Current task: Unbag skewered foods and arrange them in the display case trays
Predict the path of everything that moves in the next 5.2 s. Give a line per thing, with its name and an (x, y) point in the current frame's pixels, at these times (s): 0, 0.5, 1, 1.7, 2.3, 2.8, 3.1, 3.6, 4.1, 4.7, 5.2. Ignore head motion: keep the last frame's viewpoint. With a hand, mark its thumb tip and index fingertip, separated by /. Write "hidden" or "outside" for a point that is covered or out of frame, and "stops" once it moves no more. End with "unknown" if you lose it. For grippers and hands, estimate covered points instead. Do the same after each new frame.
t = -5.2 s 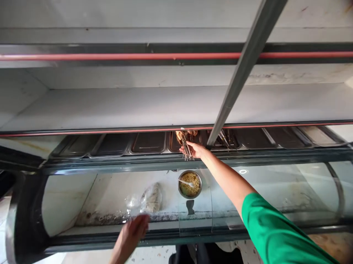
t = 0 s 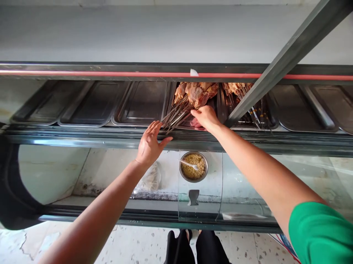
left hand: (170, 135)/(163, 124) (167, 133)/(163, 128) (163, 139)/(161, 135) (160, 136)/(162, 134) (163, 136)/(166, 138) (161, 134)/(165, 136) (162, 134)/(165, 135) (161, 136)/(163, 134) (159, 125)/(158, 120) (162, 122)/(159, 117) (164, 116)/(165, 115)
right hand: (189, 112)/(190, 118) (183, 128)/(186, 129) (177, 128)/(178, 128) (179, 121)/(179, 123) (186, 118)/(187, 122) (178, 120)/(174, 115) (183, 117)/(179, 113) unknown

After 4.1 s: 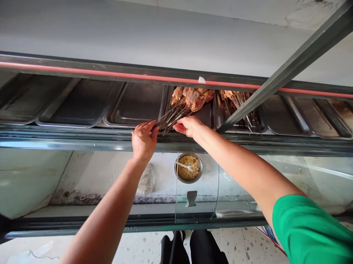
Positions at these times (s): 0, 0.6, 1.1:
left hand: (159, 127)/(157, 121) (162, 124)/(158, 119) (164, 118)/(164, 117)

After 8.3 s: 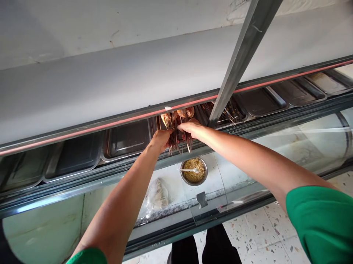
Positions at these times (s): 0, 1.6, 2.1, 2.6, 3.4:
bunch of chicken wing skewers: (170, 123) (155, 119) (168, 116) (170, 118) (165, 122)
bunch of reddish meat skewers: (186, 117) (190, 113) (189, 109) (189, 112) (187, 116)
left hand: (173, 131)/(178, 131) (156, 124)/(159, 130) (172, 125)/(173, 127) (175, 126)/(172, 129) (163, 141)/(159, 142)
right hand: (178, 132)/(180, 129) (182, 114)/(183, 119) (181, 121)/(184, 120) unknown

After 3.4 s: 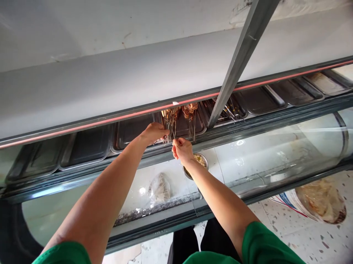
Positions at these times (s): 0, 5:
bunch of chicken wing skewers: (170, 117) (140, 132)
bunch of reddish meat skewers: (190, 112) (174, 107)
left hand: (167, 134)/(163, 135) (148, 146)/(149, 152)
right hand: (174, 140)/(174, 145) (167, 124)/(169, 125)

